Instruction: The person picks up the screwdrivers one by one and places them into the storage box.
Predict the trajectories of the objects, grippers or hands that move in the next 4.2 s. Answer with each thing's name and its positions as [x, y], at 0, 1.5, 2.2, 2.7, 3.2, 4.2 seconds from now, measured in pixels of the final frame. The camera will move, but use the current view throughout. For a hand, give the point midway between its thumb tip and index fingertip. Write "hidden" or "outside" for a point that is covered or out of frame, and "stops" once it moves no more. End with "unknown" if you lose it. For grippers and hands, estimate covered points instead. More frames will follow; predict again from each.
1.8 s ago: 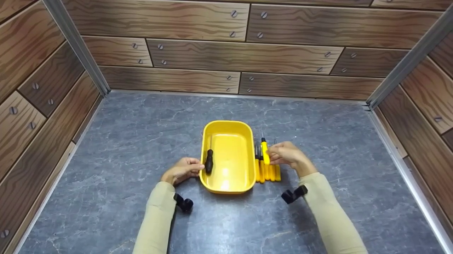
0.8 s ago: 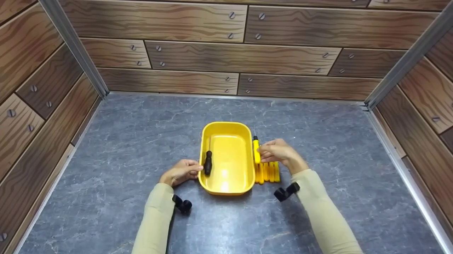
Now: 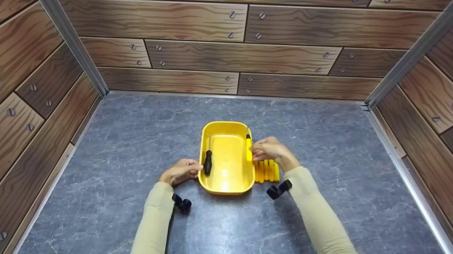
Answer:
yellow screwdriver with black collar: [248, 145] [236, 144] [229, 144] [225, 145] [222, 147] [220, 150]
right hand: [256, 152] [243, 152] [237, 153] [232, 154] [230, 156] [227, 157]

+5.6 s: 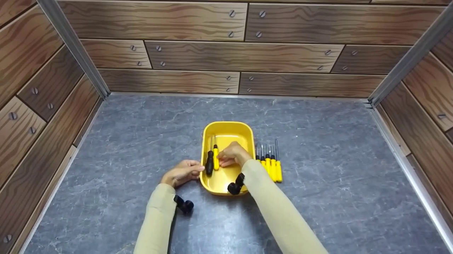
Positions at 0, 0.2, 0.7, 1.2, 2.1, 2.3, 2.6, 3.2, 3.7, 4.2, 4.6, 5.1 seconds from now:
right hand: [225, 161] [225, 160] [227, 159] [228, 157] [230, 157] [233, 157] [238, 157] [252, 156] [257, 156] [263, 158] [269, 158] [275, 158]

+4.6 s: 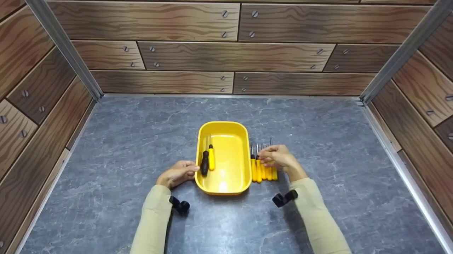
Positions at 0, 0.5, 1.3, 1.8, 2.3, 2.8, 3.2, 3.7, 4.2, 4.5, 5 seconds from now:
long screwdriver with all-yellow handle: [275, 171] [275, 171] [275, 171] [275, 171] [275, 171] [272, 160] stops
right hand: [264, 157] [270, 157] [278, 160] [280, 166] [278, 167] [278, 169] [279, 169] [278, 169] [281, 169] stops

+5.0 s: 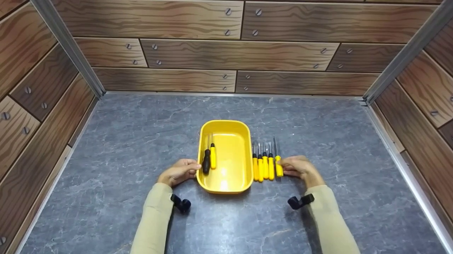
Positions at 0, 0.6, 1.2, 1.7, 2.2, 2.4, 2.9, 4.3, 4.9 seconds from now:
long screwdriver with all-yellow handle: [277, 157] [276, 156] [273, 152] [270, 149] [266, 147] [264, 146] [259, 143] [247, 143] [239, 143]
right hand: [283, 166] [282, 163] [278, 160] [275, 158] [272, 155] [270, 155] [266, 152] [253, 151] [246, 151]

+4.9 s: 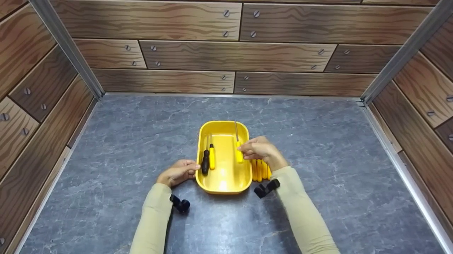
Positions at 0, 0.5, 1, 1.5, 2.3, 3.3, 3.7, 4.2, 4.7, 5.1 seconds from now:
long screwdriver with all-yellow handle: [238, 143] [233, 143] [228, 143] [225, 144] [222, 148] [220, 152] [220, 155] [216, 156] stops
right hand: [245, 151] [240, 152] [235, 152] [233, 153] [229, 157] [228, 161] stops

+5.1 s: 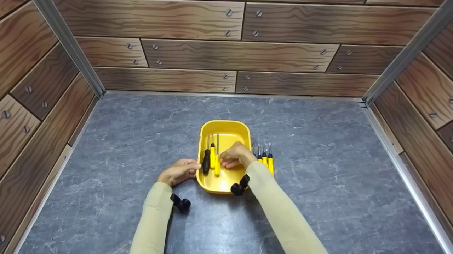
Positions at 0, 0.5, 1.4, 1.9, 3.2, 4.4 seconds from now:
right hand: [227, 160] [228, 159] [229, 160] [232, 161] [252, 156] [263, 156]

